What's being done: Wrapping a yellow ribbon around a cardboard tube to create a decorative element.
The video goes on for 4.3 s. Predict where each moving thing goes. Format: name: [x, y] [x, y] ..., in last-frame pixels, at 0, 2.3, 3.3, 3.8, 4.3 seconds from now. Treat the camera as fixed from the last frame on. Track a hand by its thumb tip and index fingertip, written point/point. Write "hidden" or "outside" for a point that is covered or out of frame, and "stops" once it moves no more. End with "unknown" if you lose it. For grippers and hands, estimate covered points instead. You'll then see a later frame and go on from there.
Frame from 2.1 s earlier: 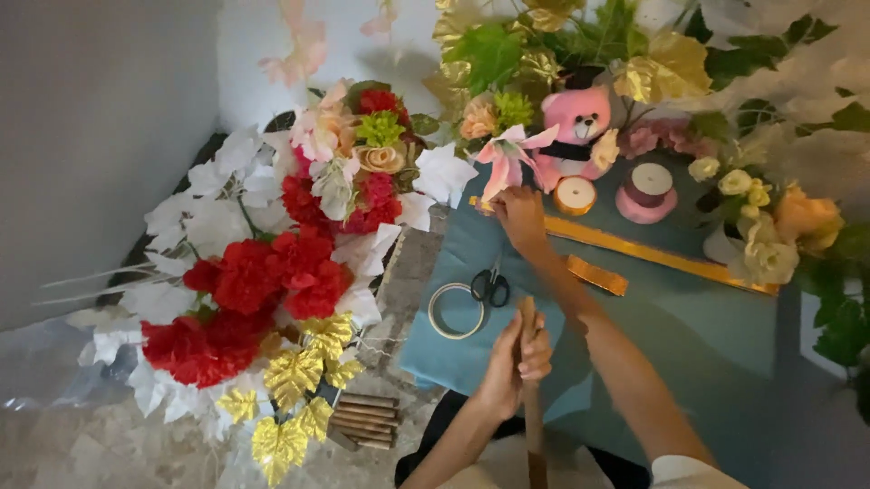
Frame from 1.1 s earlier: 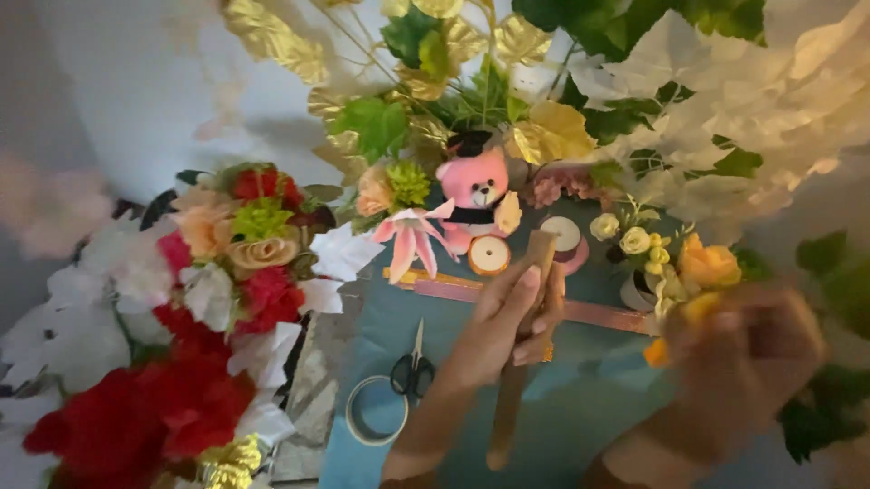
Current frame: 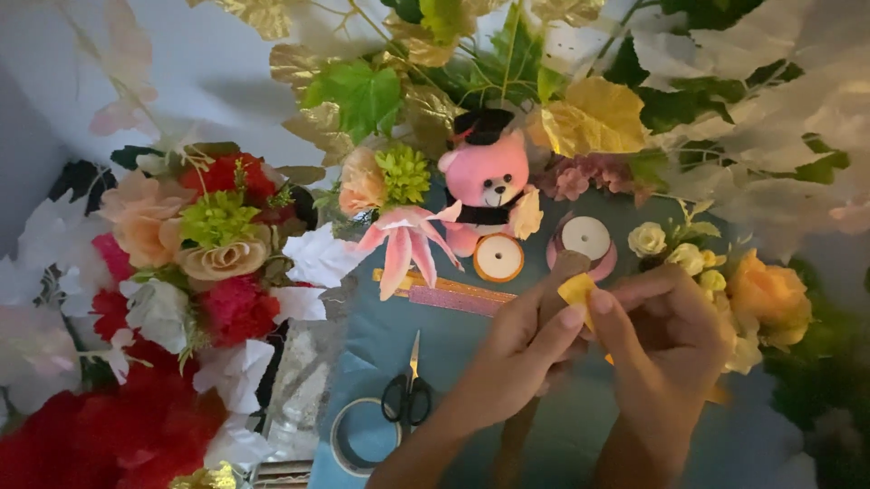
yellow satin ribbon: [594, 326] hidden hidden [436, 459] [448, 426]
right hand: [600, 287]/[607, 313] [419, 313]/[411, 308] [297, 335]/[297, 327] [296, 333]/[298, 330] [388, 321]/[398, 319]

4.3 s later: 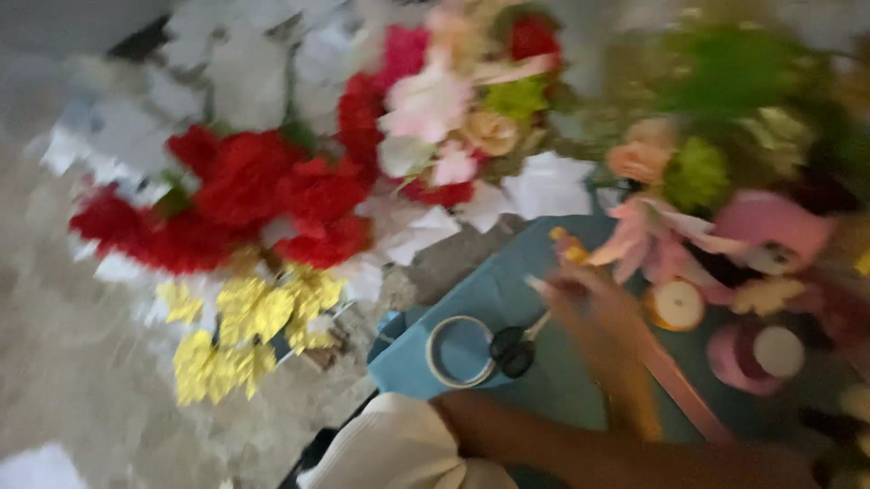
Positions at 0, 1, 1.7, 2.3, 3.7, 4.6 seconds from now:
brown cardboard tube: hidden [774, 450] [766, 436] [802, 479] outside outside
yellow satin ribbon: [631, 409] [748, 387] [753, 374] [794, 396] outside outside
small piece of white tape: [536, 284] outside [862, 465] hidden hidden outside
right hand: [567, 278]/[570, 282] outside outside outside/[867, 446] outside outside

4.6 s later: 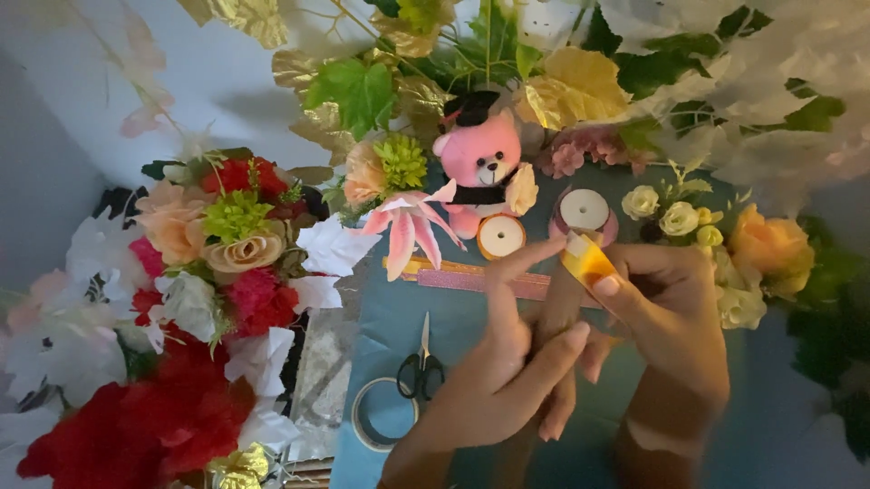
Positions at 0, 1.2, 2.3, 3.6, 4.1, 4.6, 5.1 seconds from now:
brown cardboard tube: [546, 346] [545, 339] [540, 304] [558, 350] [592, 330] [576, 307] [548, 301]
yellow satin ribbon: [594, 276] [598, 255] [604, 259] [613, 292] [649, 260] [650, 236] [626, 249]
small piece of white tape: [576, 246] [585, 230] hidden hidden hidden hidden hidden
left hand: [577, 330]/[571, 250] [581, 322]/[563, 250] [564, 303]/[554, 241] [571, 338]/[585, 254] [617, 364]/[593, 281] [584, 336]/[578, 277] [557, 341]/[549, 281]
right hand: [601, 275]/[612, 324] [604, 266]/[581, 276] [600, 265]/[608, 244] [623, 303]/[586, 301] [660, 269]/[621, 272] [659, 245]/[616, 234] [632, 267]/[609, 260]

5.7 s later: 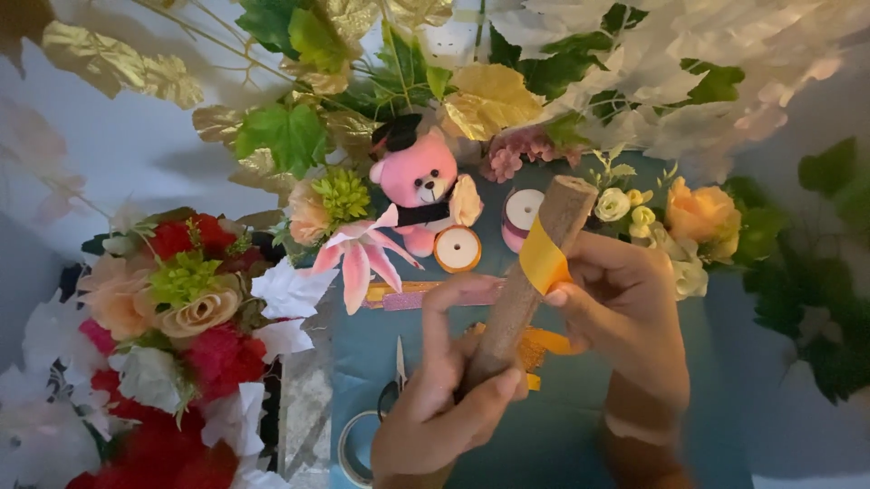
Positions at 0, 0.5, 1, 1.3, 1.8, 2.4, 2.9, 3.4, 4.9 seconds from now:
brown cardboard tube: [503, 333] [517, 337] [516, 327] [523, 336] [577, 319] [538, 301] [532, 308] [540, 313] [478, 277]
yellow satin ribbon: [546, 266] [556, 276] [553, 266] [560, 262] [633, 238] [592, 235] [575, 238] [581, 246] [515, 225]
small piece of white tape: hidden hidden [603, 200] [604, 192] [685, 163] [609, 133] [611, 142] [627, 145] hidden
left hand: [511, 369]/[501, 296] [515, 381]/[517, 289] [504, 365]/[529, 264] [532, 363]/[547, 270] [585, 357]/[583, 280] [545, 331]/[540, 256] [521, 350]/[536, 261] [509, 352]/[547, 281] [495, 299]/[480, 233]
right hand: [553, 289]/[521, 256] [566, 300]/[536, 293] [561, 291]/[519, 281] [570, 288]/[528, 278] [641, 249]/[636, 297] [611, 246]/[581, 244] [584, 265]/[555, 276] [587, 272]/[533, 259] [530, 246]/[515, 239]

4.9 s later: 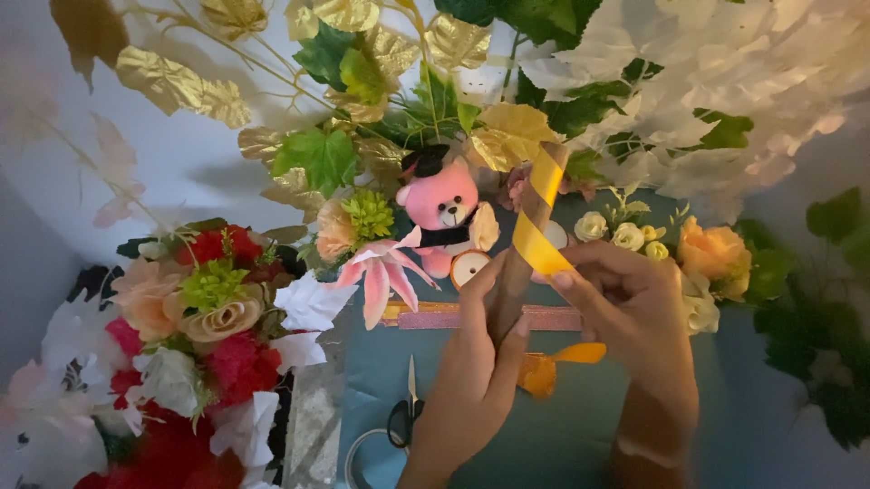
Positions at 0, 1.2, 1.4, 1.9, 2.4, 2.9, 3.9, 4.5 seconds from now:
brown cardboard tube: [507, 299] [542, 319] [548, 318] [538, 309] [501, 283] [510, 299] [541, 286] [511, 275]
yellow satin ribbon: [542, 253] [563, 264] [565, 267] [556, 273] [524, 259] [524, 265] [551, 259] [525, 258]
small piece of white tape: hidden hidden hidden hidden hidden hidden [587, 144] [539, 135]
left hand: [524, 320]/[509, 258] [533, 334]/[551, 264] [550, 340]/[553, 276] [552, 330]/[535, 319] [516, 300]/[505, 295] [520, 321]/[522, 311] [555, 316]/[537, 281] [525, 308]/[507, 248]
right hand: [557, 273]/[542, 266] [573, 280]/[540, 275] [574, 278]/[551, 275] [560, 286]/[554, 269] [538, 270]/[532, 265] [532, 284]/[507, 270] [548, 270]/[555, 285] [536, 270]/[533, 267]

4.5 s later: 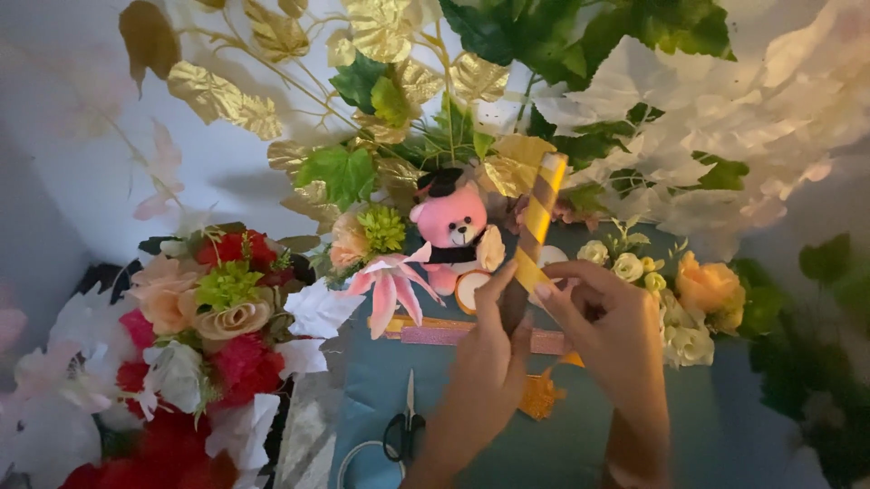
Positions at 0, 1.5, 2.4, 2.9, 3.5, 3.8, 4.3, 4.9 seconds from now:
brown cardboard tube: [518, 288] [517, 313] [516, 285] [495, 287] [524, 290] [528, 293] [537, 281] [487, 258]
yellow satin ribbon: [531, 274] [526, 287] [529, 273] [512, 278] [522, 302] [524, 303] [537, 285] [499, 280]
small piece of white tape: [551, 162] hidden hidden hidden hidden hidden [595, 117] [514, 99]
left hand: [530, 319]/[515, 264] [513, 330]/[518, 263] [526, 320]/[511, 265] [500, 318]/[486, 266] [504, 341]/[499, 261] [509, 337]/[518, 272] [535, 330]/[527, 289] [490, 304]/[483, 263]
right hand: [541, 285]/[538, 283] [531, 306]/[501, 296] [537, 287]/[538, 290] [523, 298]/[528, 302] [530, 324]/[495, 303] [530, 325]/[504, 311] [536, 292]/[545, 302] [524, 304]/[528, 306]

